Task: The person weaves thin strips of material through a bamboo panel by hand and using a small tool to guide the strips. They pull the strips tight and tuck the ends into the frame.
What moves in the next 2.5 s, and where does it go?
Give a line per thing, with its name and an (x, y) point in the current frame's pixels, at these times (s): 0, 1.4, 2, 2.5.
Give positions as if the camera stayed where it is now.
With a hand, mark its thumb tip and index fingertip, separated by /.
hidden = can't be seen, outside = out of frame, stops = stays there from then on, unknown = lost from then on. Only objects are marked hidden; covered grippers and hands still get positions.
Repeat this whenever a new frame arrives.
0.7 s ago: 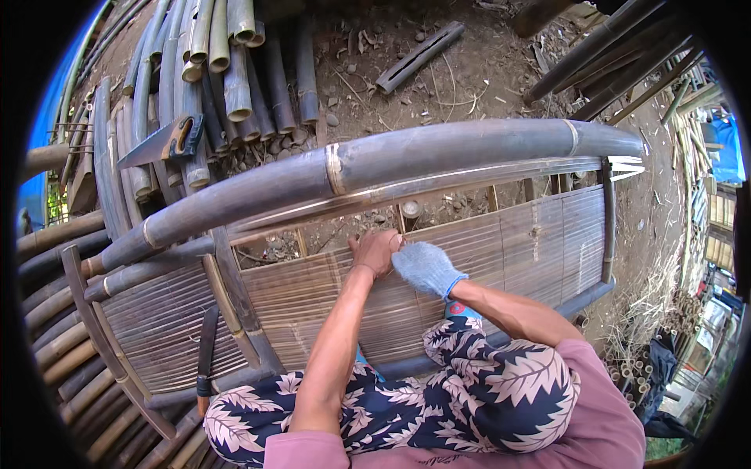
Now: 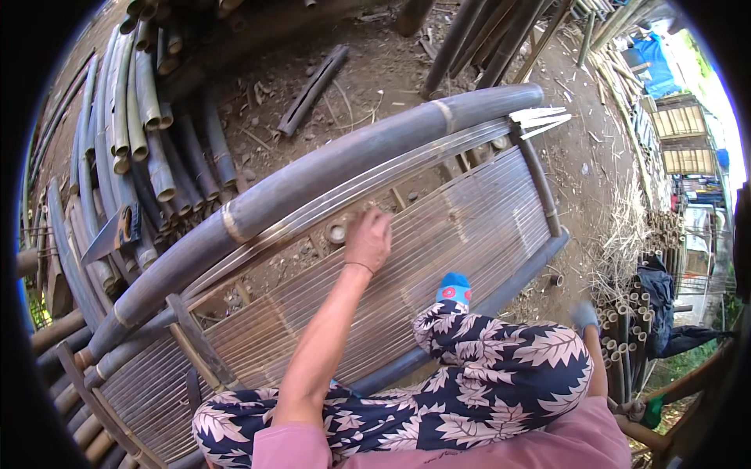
thin binding strip: (481, 265) (397, 205) (505, 222) (492, 224)
left hand: (389, 228)/(390, 219) (388, 214)/(383, 218) (380, 206)/(375, 208) (391, 221)/(383, 219)
right hand: (574, 304)/(575, 304) (412, 203)/(405, 197) (610, 232)/(609, 234) (429, 225)/(432, 209)

